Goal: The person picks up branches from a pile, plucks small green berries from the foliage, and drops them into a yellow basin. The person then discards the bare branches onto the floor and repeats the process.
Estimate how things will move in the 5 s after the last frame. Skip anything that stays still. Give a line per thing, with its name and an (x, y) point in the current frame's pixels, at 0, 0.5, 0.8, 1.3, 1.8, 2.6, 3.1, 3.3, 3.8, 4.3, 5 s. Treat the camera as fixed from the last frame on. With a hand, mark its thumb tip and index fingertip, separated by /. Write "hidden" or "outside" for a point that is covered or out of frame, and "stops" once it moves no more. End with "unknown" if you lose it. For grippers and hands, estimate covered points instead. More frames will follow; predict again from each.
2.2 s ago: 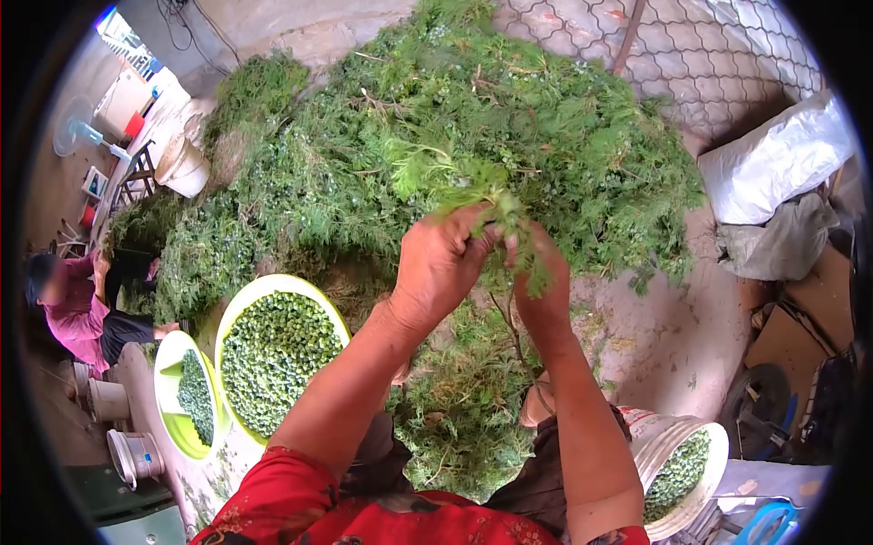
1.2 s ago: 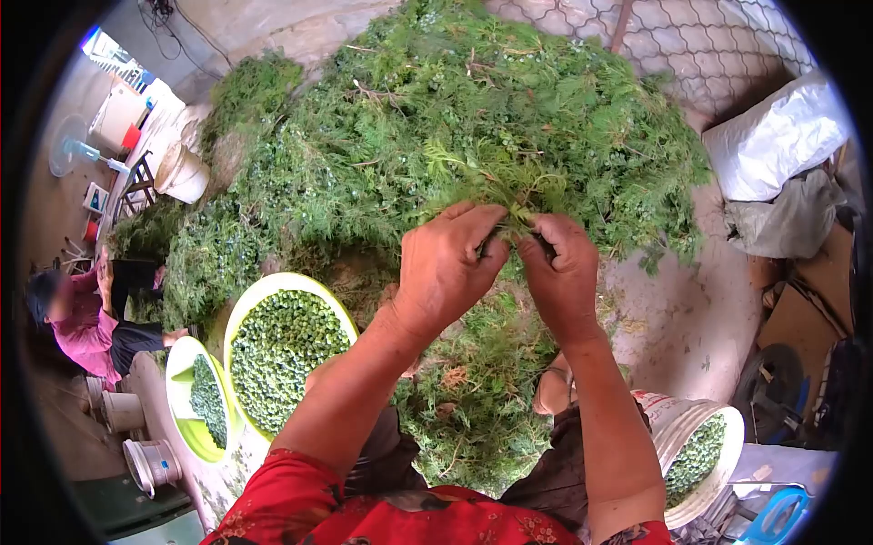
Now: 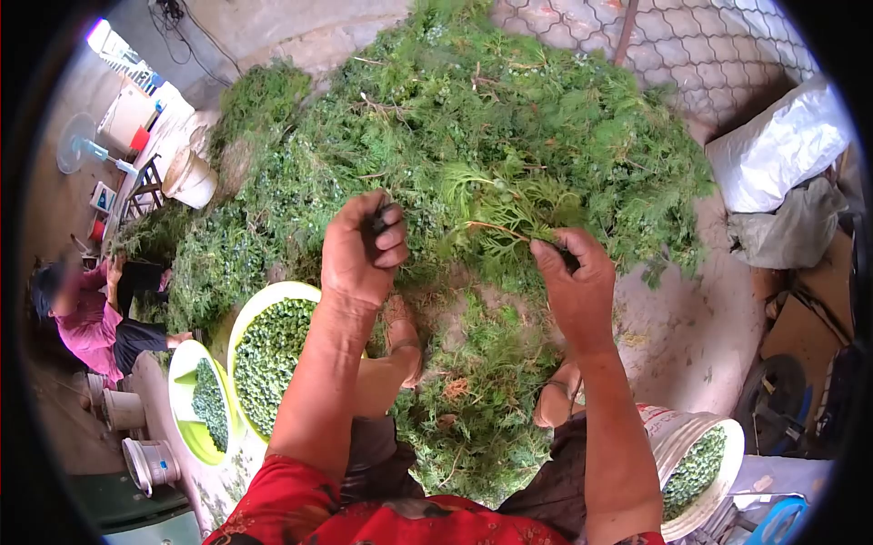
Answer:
forked cypress branch: (516, 218) (498, 223) (483, 229) (484, 216) (485, 224) (470, 230) (478, 254) (471, 257) (456, 260) (463, 271) (465, 269)
left hand: (385, 197)/(390, 197) (464, 232)/(461, 237) (411, 201)/(413, 210) (441, 242)/(439, 236) (321, 197)/(327, 205) (460, 234)/(435, 264) (437, 226)/(441, 233) (449, 219)/(443, 248) (401, 211)/(395, 223) (389, 208)/(408, 213) (380, 204)/(390, 205)
right hand: (534, 248)/(547, 242) (519, 258)/(532, 248) (502, 260)/(513, 247) (522, 249)/(531, 237) (518, 255)/(525, 242) (497, 252)/(502, 243) (506, 253)/(511, 249) (498, 259)/(506, 250) (480, 267)/(484, 254) (513, 260)/(513, 246) (519, 258)/(516, 246)

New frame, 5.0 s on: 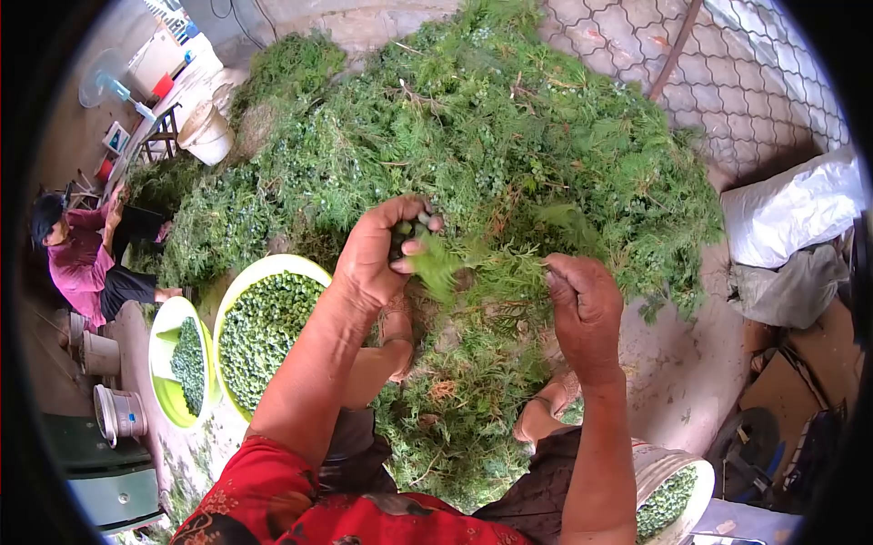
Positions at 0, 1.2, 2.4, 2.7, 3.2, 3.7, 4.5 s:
forked cypress branch: (494, 277) (486, 269) (530, 319) (518, 282) (460, 294) (472, 258) (465, 264)
left hand: (418, 195)/(427, 198) (423, 259)/(445, 224) (518, 359)/(511, 326) (520, 313)/(509, 271) (521, 348)/(531, 308) (436, 251)/(442, 234) (441, 258)/(455, 249)
right hand: (549, 275)/(547, 263) (525, 262)/(527, 250) (662, 257)/(651, 261) (598, 265)/(591, 250) (473, 300)/(479, 278) (509, 281)/(511, 274) (457, 313)/(463, 289)

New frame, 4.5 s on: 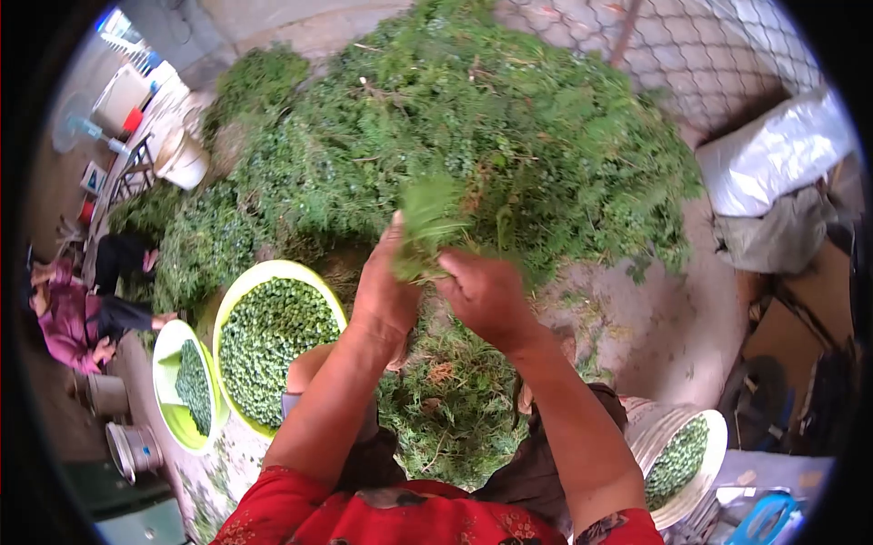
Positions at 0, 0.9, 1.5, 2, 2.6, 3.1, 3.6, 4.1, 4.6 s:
forked cypress branch: (434, 234) (354, 182) hidden hidden hidden hidden hidden hidden hidden
thin brown sparse twig: hidden hidden hidden hidden (487, 169) (514, 145) (159, 254) hidden hidden
left hand: (411, 232)/(425, 223) (318, 210)/(309, 178) outside (396, 218)/(390, 206) (469, 206)/(461, 204) (487, 218)/(487, 226) (188, 310)/(193, 303) (203, 334)/(204, 327) (519, 164)/(523, 144)
right hand: (431, 280)/(435, 258) (565, 222)/(523, 223) (588, 214)/(564, 211) (668, 249)/(654, 239) (649, 251)/(636, 242) (603, 236)/(596, 224) (666, 238)/(658, 228) (664, 241)/(656, 232) (600, 260)/(588, 253)

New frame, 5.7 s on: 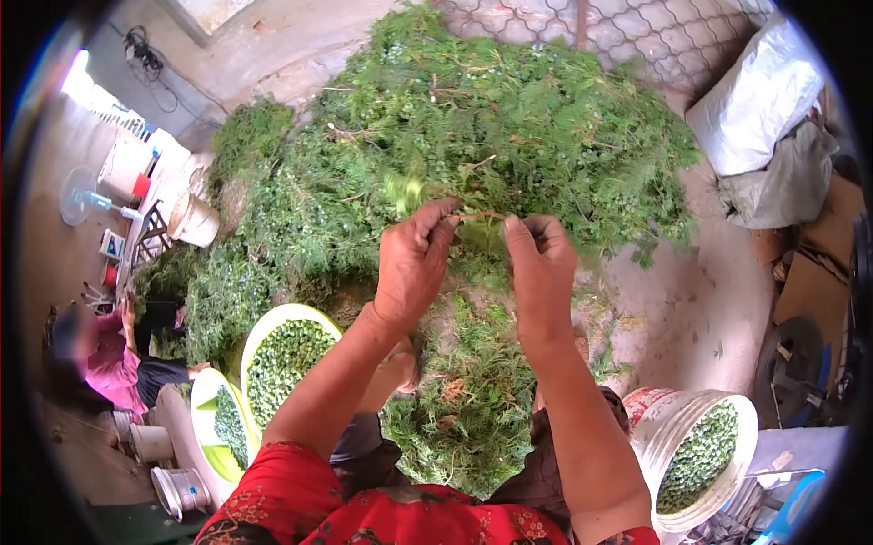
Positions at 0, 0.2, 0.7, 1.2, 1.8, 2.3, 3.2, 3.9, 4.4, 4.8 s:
leafy cypress sprig: (457, 218) (418, 245) (454, 222) (448, 241) (466, 246) (452, 257) (461, 282) (464, 293) (501, 253) (473, 236)
left hand: (453, 219)/(453, 208) (420, 251)/(421, 238) (406, 274)/(404, 257) (402, 254)/(396, 223) (350, 240)/(368, 234) (390, 265)/(401, 243) (393, 279)/(402, 259) (395, 288)/(404, 266) (266, 375)/(268, 369) (258, 350)/(260, 346)
right hand: (513, 222)/(506, 237) (457, 227)/(468, 225) (426, 243)/(433, 268) (413, 253)/(416, 273) (429, 255)/(425, 258) (422, 259)/(411, 280) (416, 283)/(420, 299) (420, 286)/(423, 297) (442, 269)/(442, 265) (416, 254)/(413, 262)

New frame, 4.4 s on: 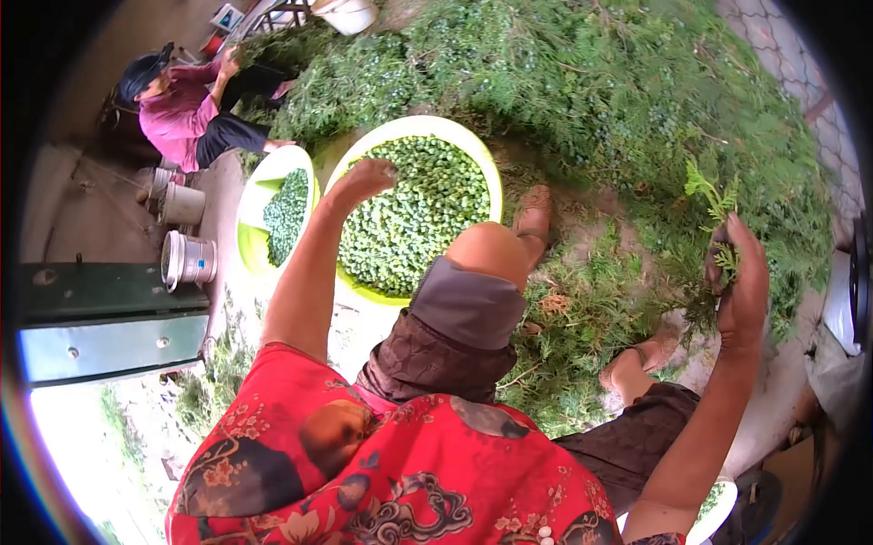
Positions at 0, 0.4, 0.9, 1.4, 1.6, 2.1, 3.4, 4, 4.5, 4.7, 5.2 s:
leafy cypress sprig: (715, 232) (715, 199) (725, 189) (724, 176) (712, 167) (734, 183) (721, 189) (690, 160) (686, 158) (678, 222) (691, 208)
handful of green berries: hidden hidden hidden hidden hidden (638, 138) hidden hidden hidden hidden (650, 174)
left hand: (394, 178)/(397, 173) (445, 143)/(445, 140) (705, 262)/(712, 224) (693, 201)/(690, 185) (693, 201)/(699, 180) (643, 120)/(645, 118) (712, 249)/(686, 232) (700, 179)/(693, 194) (703, 180)/(694, 188) (701, 181)/(685, 186) (672, 157)/(673, 159)
right hand: (737, 225)/(723, 215) (736, 196)/(716, 195) (732, 202)/(710, 200) (713, 201)/(695, 192) (704, 206)/(695, 186) (744, 204)/(741, 188) (738, 205)/(739, 197) (698, 198)/(691, 197) (698, 194)/(693, 196) (694, 193)/(686, 213) (732, 191)/(721, 188)

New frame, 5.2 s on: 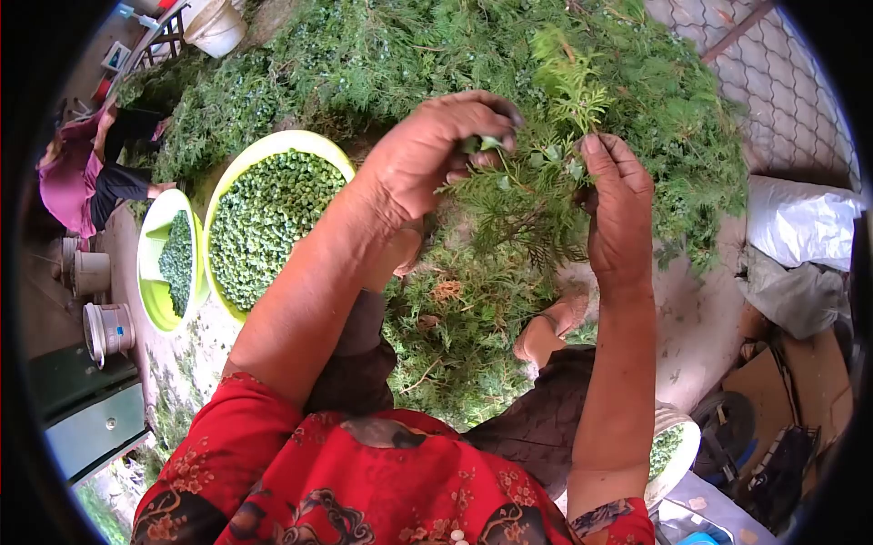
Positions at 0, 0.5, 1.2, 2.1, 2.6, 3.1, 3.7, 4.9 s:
leafy cypress sprig: (543, 170) (555, 150) (554, 148) (555, 163) (535, 134) (545, 141) (566, 143) (634, 173)
handful of green berries: (480, 144) (523, 148) hidden (486, 129) hidden hidden hidden hidden
left hand: (504, 119)/(509, 120) (545, 155)/(549, 141) (500, 122)/(500, 126) (507, 99)/(505, 116) (541, 182)/(544, 160) (550, 183)/(543, 163) (256, 226)/(255, 222) (520, 153)/(523, 137)
right hand: (594, 140)/(580, 139) (594, 133)/(576, 138) (607, 136)/(591, 137) (577, 146)/(566, 151) (566, 153)/(559, 157) (579, 160)/(569, 160) (622, 164)/(608, 158) (663, 162)/(654, 153)

